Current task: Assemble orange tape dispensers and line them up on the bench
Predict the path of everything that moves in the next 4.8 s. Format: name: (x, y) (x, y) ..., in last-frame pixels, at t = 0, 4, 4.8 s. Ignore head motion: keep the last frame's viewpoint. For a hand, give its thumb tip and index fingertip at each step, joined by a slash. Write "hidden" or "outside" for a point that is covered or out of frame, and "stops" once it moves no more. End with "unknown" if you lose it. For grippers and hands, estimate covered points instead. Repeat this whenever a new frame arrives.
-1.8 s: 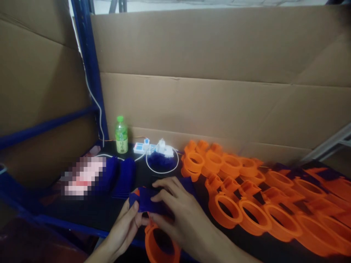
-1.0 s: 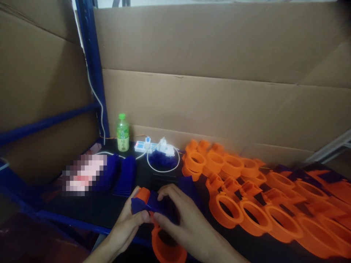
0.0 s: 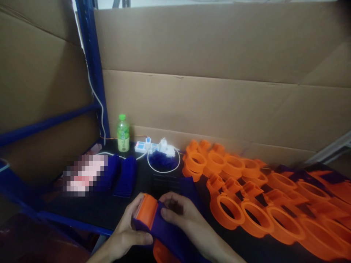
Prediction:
orange tape dispenser body: hidden (271, 154) (140, 225)
left hand: (144, 230)/(145, 195) (144, 200)/(156, 201) (139, 196)/(154, 201)
right hand: (162, 207)/(160, 203) (270, 167)/(274, 170) (179, 228)/(168, 221)

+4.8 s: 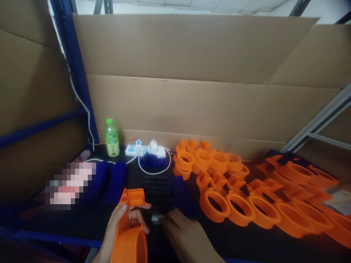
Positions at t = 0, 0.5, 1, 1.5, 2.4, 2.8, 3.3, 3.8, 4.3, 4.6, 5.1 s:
orange tape dispenser body: (131, 230) (129, 235) (131, 242) (133, 245) (143, 247) (138, 241) (136, 240) (136, 240) (138, 239) (143, 241) (140, 241)
serrated metal blade: hidden (161, 208) (159, 210) (161, 212) (149, 209) (144, 197) (142, 195) (141, 195) stops
black plastic roller: hidden hidden hidden hidden hidden hidden hidden hidden (157, 189) (146, 200) (140, 200)
left hand: (129, 200)/(144, 203) (132, 200)/(147, 210) (136, 206)/(149, 207) (139, 213)/(148, 213) (148, 219)/(155, 206) (139, 205)/(145, 198) (139, 203)/(145, 199) (139, 203)/(145, 198) (138, 202)/(145, 197) (142, 203)/(146, 196) (140, 203)/(144, 199)
right hand: (171, 227)/(160, 222) (166, 211)/(168, 214) (162, 209)/(164, 214) (166, 213)/(167, 216) (152, 206)/(153, 210) (154, 189)/(151, 185) (157, 190)/(153, 188) (157, 191)/(152, 188) (159, 190)/(155, 184) (155, 203)/(148, 197) (146, 206)/(140, 201)

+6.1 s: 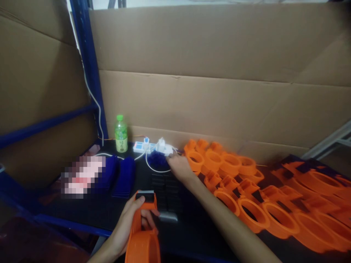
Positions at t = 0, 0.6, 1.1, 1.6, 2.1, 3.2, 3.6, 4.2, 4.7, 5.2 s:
orange tape dispenser body: (143, 235) (144, 233) (145, 234) (144, 236) (143, 237) (157, 233) (156, 231) (163, 233) (164, 233) (154, 233)
small blue plastic clip: hidden (157, 187) (152, 197) (151, 199) (149, 203) (144, 203) (142, 203) (142, 201) (141, 202) hidden
blue dispenser side cover: hidden hidden (190, 192) (190, 192) (190, 192) (189, 191) (189, 191) (167, 203) (165, 207) (167, 234)
left hand: (144, 194)/(151, 199) (141, 191)/(152, 202) (141, 191)/(151, 201) (142, 192)/(150, 204) (144, 194)/(148, 200) (144, 202)/(151, 193) (142, 200)/(150, 192) (144, 204)/(147, 191) (145, 207)/(145, 188) (149, 232)/(151, 200)
right hand: (168, 163)/(169, 160) (162, 188)/(160, 186) (159, 202)/(155, 197) (159, 205)/(155, 204) (159, 208)/(153, 210) (195, 188)/(197, 186) (197, 187)/(199, 190) (172, 214)/(171, 209) (170, 216)/(170, 209) (164, 213)/(168, 212)

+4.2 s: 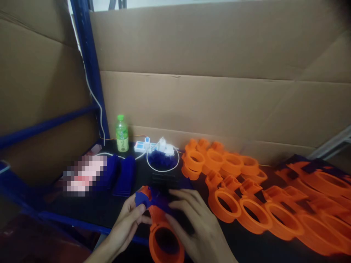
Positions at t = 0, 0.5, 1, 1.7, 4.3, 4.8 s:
orange tape dispenser body: (162, 231) (163, 231) (154, 231) (147, 233) hidden hidden
blue dispenser side cover: (166, 202) (164, 206) (166, 232) (164, 243) hidden hidden
left hand: (144, 202)/(147, 190) (145, 205)/(145, 187) (148, 230)/(151, 199) (141, 257)/(150, 204) (143, 193)/(147, 191) (142, 193)/(147, 191)
right hand: (171, 212)/(170, 207) (169, 215)/(169, 208) (163, 211)/(167, 211) (164, 219)/(164, 214) unknown

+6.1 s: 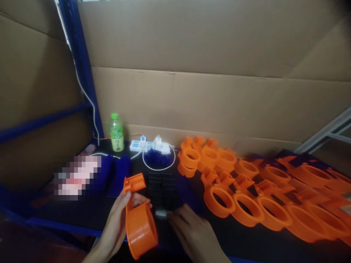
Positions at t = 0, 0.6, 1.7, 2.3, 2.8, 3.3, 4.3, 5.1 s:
orange tape dispenser body: (138, 218) (131, 224) (132, 227) (131, 229) (131, 230) (135, 232) (136, 230) (135, 227)
serrated metal blade: hidden (164, 214) (164, 203) (166, 205) (165, 205) (166, 203) (151, 189) (145, 185)
left hand: (131, 191)/(141, 196) (132, 190)/(148, 203) (138, 198)/(149, 203) (139, 199)/(151, 206) (139, 198)/(152, 206) (142, 201)/(151, 205) (144, 199)/(152, 199) (140, 195)/(146, 191)
right hand: (175, 219)/(168, 219) (173, 216)/(173, 220) (167, 204)/(166, 207) (170, 205)/(170, 208) (171, 204)/(170, 208) (170, 204)/(172, 209) (163, 179)/(160, 180) (174, 188)/(172, 185)

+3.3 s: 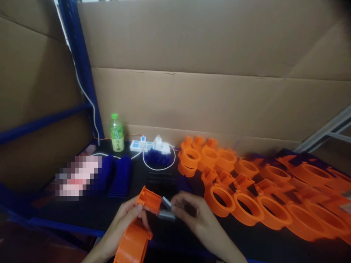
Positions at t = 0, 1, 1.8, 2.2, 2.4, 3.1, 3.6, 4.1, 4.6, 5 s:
orange tape dispenser body: (136, 231) (137, 229) (135, 226) (141, 229) (143, 230) (143, 230) (140, 229) stops
serrated metal blade: (167, 202) (151, 189) (146, 185) (146, 186) (148, 187) (145, 187) (143, 185) (143, 186) (145, 186) (141, 184)
black plastic roller: hidden hidden (171, 185) (161, 193) (152, 195) (145, 194) (144, 191) (143, 191) (144, 191) (142, 190)
left hand: (143, 201)/(152, 204) (144, 198)/(152, 198) (141, 195)/(147, 190) (143, 197)/(147, 191) (146, 199)/(149, 194) (146, 200)/(147, 189) stops
right hand: (171, 203)/(173, 208) (163, 179)/(160, 179) (175, 187)/(172, 184) (168, 194)/(166, 188) (161, 198)/(160, 195) (153, 197)/(146, 194) (163, 163)/(162, 162) (165, 159)/(168, 153) (163, 157)/(166, 153) (167, 160)/(167, 161)

